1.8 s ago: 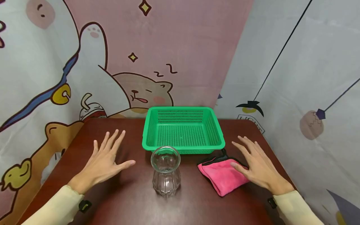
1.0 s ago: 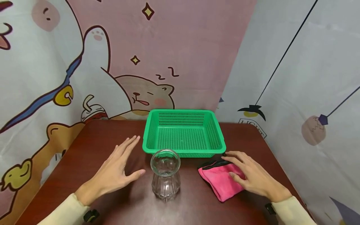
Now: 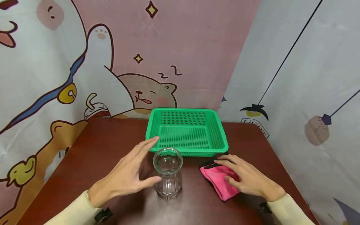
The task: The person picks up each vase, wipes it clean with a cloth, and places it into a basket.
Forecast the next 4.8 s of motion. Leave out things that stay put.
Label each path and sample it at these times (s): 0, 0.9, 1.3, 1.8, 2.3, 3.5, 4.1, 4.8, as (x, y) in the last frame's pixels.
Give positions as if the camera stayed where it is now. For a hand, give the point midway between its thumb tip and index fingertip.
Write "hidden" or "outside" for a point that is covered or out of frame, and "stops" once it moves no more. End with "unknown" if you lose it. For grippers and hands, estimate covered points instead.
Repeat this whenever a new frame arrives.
pink and black cloth: (223, 178) (223, 178) (223, 178) (222, 177) (219, 175) (215, 175) (214, 175) (211, 178)
left hand: (163, 159) (176, 163) stops
right hand: (224, 171) (225, 174) (222, 180) (217, 180) (219, 175) (214, 177) (210, 176) (209, 175)

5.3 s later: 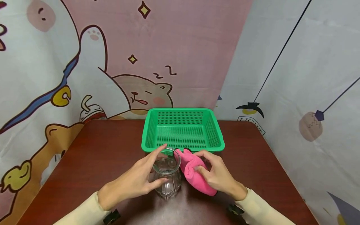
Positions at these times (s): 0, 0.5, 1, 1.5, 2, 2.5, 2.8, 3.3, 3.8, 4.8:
pink and black cloth: (195, 172) (183, 175) (182, 176) (185, 180) (189, 185) (193, 188) (192, 189) (192, 189) (192, 188) (188, 182)
right hand: (196, 164) (182, 164) (180, 165) (182, 172) (185, 179) (188, 185) (190, 184) (184, 182) (184, 180) (184, 174)

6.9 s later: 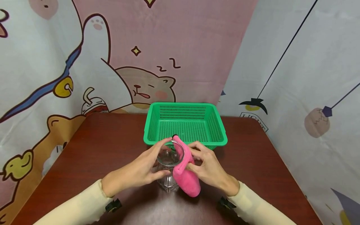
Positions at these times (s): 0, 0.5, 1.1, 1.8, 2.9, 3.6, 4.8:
pink and black cloth: (186, 168) (185, 170) (186, 172) (188, 175) (192, 181) stops
right hand: (184, 158) (184, 162) (185, 165) (186, 169) (188, 174) (188, 175) (188, 177)

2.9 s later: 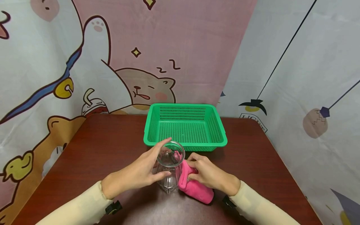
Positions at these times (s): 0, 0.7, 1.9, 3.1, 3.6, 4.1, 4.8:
pink and black cloth: (192, 181) (194, 183) (193, 184) (192, 182) (191, 179) (189, 175) (188, 171)
right hand: (188, 174) (188, 176) (188, 177) (187, 171) (187, 168) (186, 166) (188, 161)

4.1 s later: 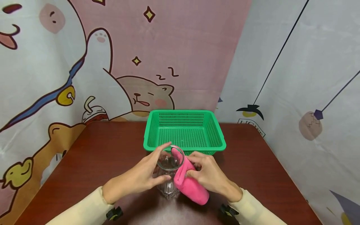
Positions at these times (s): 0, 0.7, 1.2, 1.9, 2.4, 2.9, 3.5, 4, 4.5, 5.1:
pink and black cloth: (188, 178) (188, 174) (188, 170) (187, 170) (187, 171) (187, 175) (190, 180) (193, 184) (195, 186) (194, 187)
right hand: (186, 169) (187, 164) (188, 160) (187, 162) (186, 166) (186, 171) (187, 175) (189, 179) stops

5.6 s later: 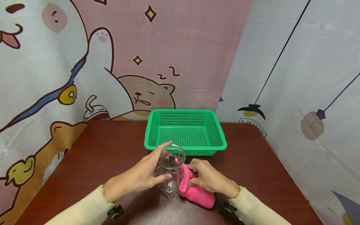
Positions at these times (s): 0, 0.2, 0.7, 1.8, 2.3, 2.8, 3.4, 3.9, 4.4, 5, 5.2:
pink and black cloth: (193, 186) (193, 186) (192, 182) (189, 170) (189, 170) (187, 170) (188, 173) (190, 177) (193, 181) stops
right hand: (188, 177) (187, 175) (188, 171) (188, 158) (185, 161) (182, 162) (180, 169) (183, 173) (189, 181) stops

